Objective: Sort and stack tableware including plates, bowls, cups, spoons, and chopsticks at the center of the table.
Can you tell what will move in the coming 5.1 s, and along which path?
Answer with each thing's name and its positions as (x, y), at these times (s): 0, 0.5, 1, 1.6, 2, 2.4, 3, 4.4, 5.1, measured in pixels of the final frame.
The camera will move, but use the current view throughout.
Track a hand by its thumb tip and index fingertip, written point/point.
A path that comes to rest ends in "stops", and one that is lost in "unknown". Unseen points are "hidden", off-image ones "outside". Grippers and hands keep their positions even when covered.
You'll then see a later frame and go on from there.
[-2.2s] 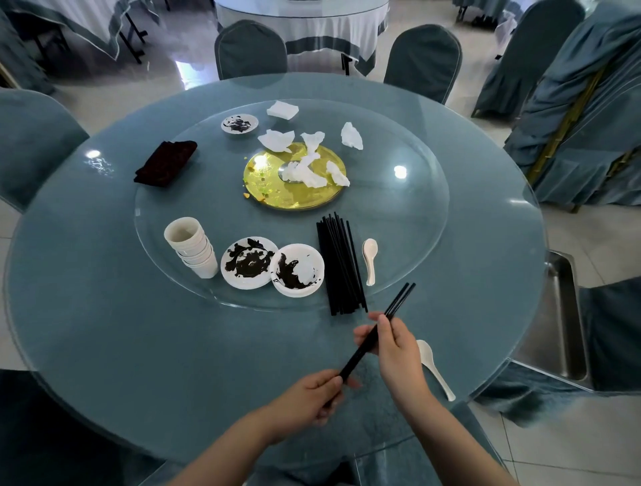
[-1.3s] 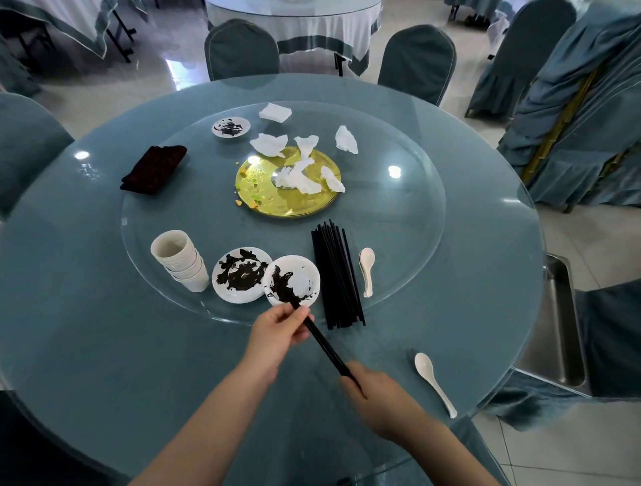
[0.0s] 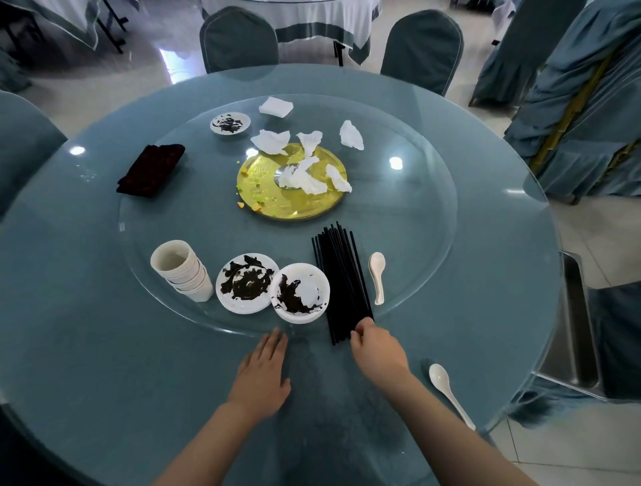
white ceramic spoon: (448, 392) (448, 388) (450, 383) (388, 280) (380, 273) (372, 269) (324, 98) stops
left hand: (290, 372)/(282, 328) (291, 375)/(283, 329) (293, 374)/(284, 329) (290, 373)/(282, 327) (289, 374)/(282, 327) (291, 374)/(285, 328) (320, 372)/(322, 328) (231, 363)/(227, 333) (206, 308)/(191, 293)
right hand: (356, 328)/(360, 331) (447, 389)/(456, 383) (450, 394)/(456, 406) (389, 294)/(391, 301) (386, 292)/(389, 304) (378, 284)/(383, 295) (390, 362)/(392, 352) (307, 357)/(294, 317) (280, 352)/(264, 320)

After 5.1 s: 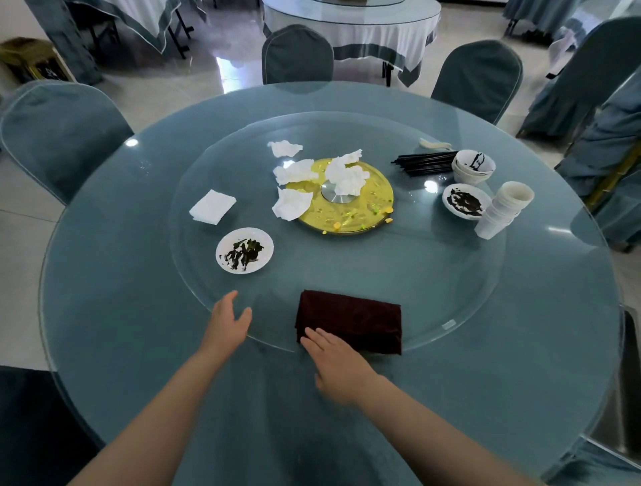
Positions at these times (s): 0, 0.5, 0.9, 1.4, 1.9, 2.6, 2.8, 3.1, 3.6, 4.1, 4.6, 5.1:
round glass turntable: (338, 228) (334, 228) (333, 229) (340, 233) (345, 234) (328, 232) (328, 230) (332, 230) (338, 230) (374, 227) stops
small white plate with leafy scraps: (244, 251) (289, 258) (316, 264) (330, 292) (361, 340) (476, 365) (482, 333) (441, 314) (419, 292) (433, 282) stops
left hand: (248, 310)/(234, 293) (262, 285)/(247, 283) (284, 291)/(280, 289) (285, 310)/(283, 310) (308, 342)/(309, 341) (370, 376)/(358, 333) (350, 382)/(333, 335) (318, 379)/(299, 331) (311, 380)/(299, 331) (325, 395)/(319, 344) outside outside
right hand: (315, 366)/(302, 330) (351, 368)/(344, 329) (374, 369)/(365, 329) (351, 375)/(334, 333) (375, 355)/(374, 350) (508, 387)/(493, 383) (502, 364)/(492, 360) (451, 340)/(445, 339) (429, 314)/(425, 330) (461, 415)/(461, 422) outside unknown

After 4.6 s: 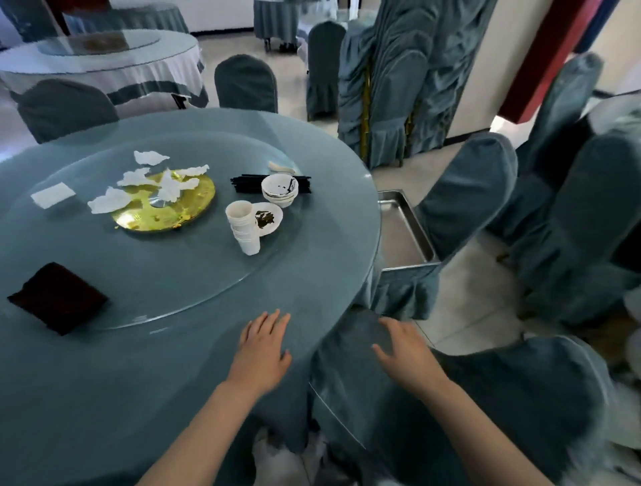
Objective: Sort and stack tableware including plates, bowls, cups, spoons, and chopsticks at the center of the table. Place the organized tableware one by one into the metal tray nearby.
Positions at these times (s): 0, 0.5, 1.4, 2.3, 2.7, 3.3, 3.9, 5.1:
stack of dirty white bowls: (279, 189) (279, 189) (279, 189) (279, 189) (279, 189) (279, 189) (279, 185) (394, 174)
left hand: (290, 345)/(287, 308) (472, 392)/(469, 348) (634, 307)/(595, 288) (483, 214)/(455, 216) (430, 222)/(403, 232) (338, 220)/(320, 221) (279, 191)/(267, 199) (383, 176)/(379, 171)
right hand: (373, 340)/(382, 315) (578, 438)/(584, 399) outside (512, 194)/(494, 187) (441, 189)/(423, 184) (341, 181)/(329, 177) (290, 179)/(284, 182) (407, 169)/(405, 176)

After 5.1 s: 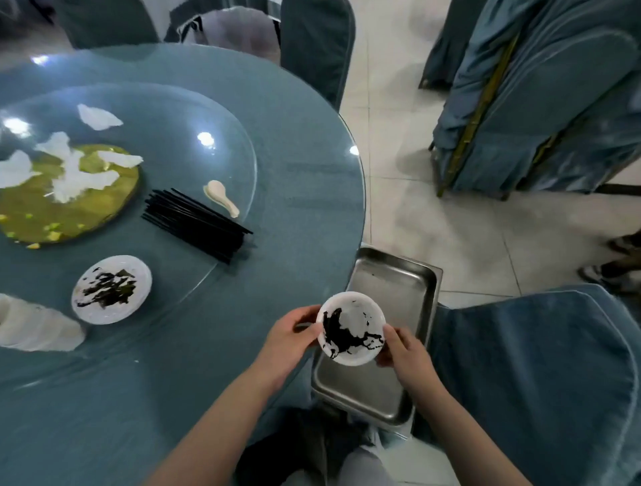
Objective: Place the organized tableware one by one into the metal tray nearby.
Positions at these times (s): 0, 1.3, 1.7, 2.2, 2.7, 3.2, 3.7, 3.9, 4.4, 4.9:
small white plate with leafy scraps: (111, 289) (111, 289) (111, 289) (111, 289) (111, 289) (111, 289) (122, 290) (144, 292) (255, 302) (386, 345)
stack of dirty white plates: (112, 292) (112, 292) (112, 292) (112, 292) (112, 292) (112, 292) (119, 291) (140, 294) (251, 302) (389, 342)
stack of dirty white bowls: (352, 328) (389, 389) stops
left hand: (319, 326)/(324, 310) (383, 399)/(380, 383) (381, 376)/(382, 370) (333, 310)/(332, 293) (187, 333)/(182, 327) (125, 338)/(90, 328) (125, 333)/(96, 315) (126, 331)/(103, 321) (224, 314)/(217, 296) (372, 350)/(363, 329)
right hand: (385, 327)/(377, 335) (397, 398)/(401, 392) (413, 378)/(416, 364) (398, 299)/(399, 264) (270, 278)/(265, 248) (153, 285)/(153, 262) (141, 292)/(141, 268) (163, 293)/(163, 271) (276, 304)/(273, 278) (414, 341)/(412, 324)

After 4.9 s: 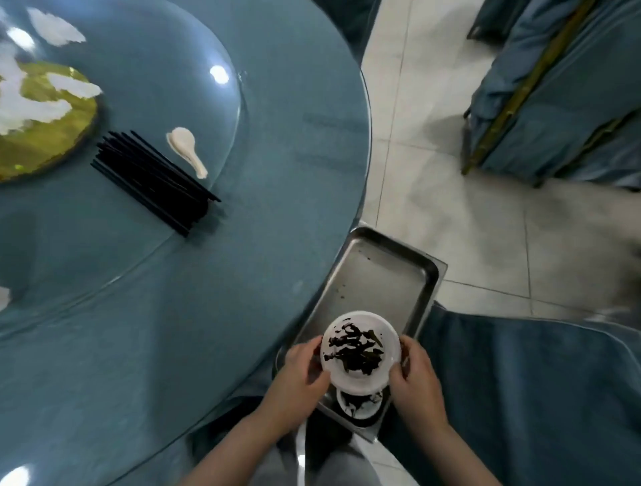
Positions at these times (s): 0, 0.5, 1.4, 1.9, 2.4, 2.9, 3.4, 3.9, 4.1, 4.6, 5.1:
small white plate with leafy scraps: (361, 352) (322, 362) stops
stack of dirty white plates: (361, 355) (322, 363) (318, 361) stops
stack of white cups: (4, 298) (4, 298) (4, 298) (4, 298) (4, 298) (4, 298) outside (44, 265) (98, 259) (227, 290) (367, 354)
left hand: (336, 368)/(331, 338) (311, 380)/(309, 355) (314, 369)/(300, 348) (338, 348)/(337, 314) (221, 283)/(218, 242) (15, 346)/outside outside (18, 300)/outside (68, 295)/(54, 252) (212, 319)/(223, 280) (366, 381)/(360, 344)
right hand: (391, 359)/(393, 337) (345, 358)/(345, 342) (338, 366)/(343, 343) (364, 340)/(372, 303) (284, 269)/(299, 222) (22, 263)/(37, 218) outside outside (22, 238)/(60, 219) (196, 277)/(223, 250) (370, 344)/(399, 324)

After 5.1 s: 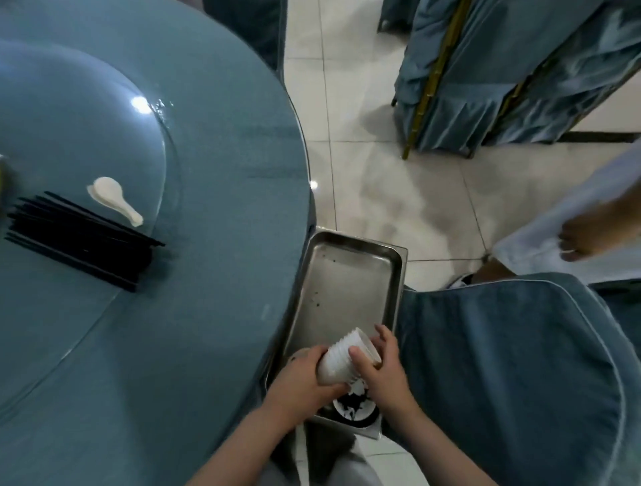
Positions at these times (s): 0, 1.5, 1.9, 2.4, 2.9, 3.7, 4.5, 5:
bundle of black chopsticks: (83, 240) (83, 240) (83, 240) (83, 240) (76, 238) (77, 241) (95, 273) (86, 300)
stack of white cups: (348, 359) (370, 348) (364, 359) hidden hidden hidden hidden hidden
left hand: (351, 388)/(339, 352) (332, 369)/(326, 340) (328, 350)/(322, 318) (132, 352)/(125, 319) (50, 421)/(24, 380) (46, 429)/(25, 383) (12, 406)/outside (30, 305)/(50, 294)
right hand: (347, 349)/(371, 321) (365, 340)/(377, 316) (360, 329)/(370, 296) (209, 305)/(214, 265) (88, 289)/(114, 218) (113, 277)/(113, 250) (120, 316)/(132, 318) (133, 356)/(144, 353)

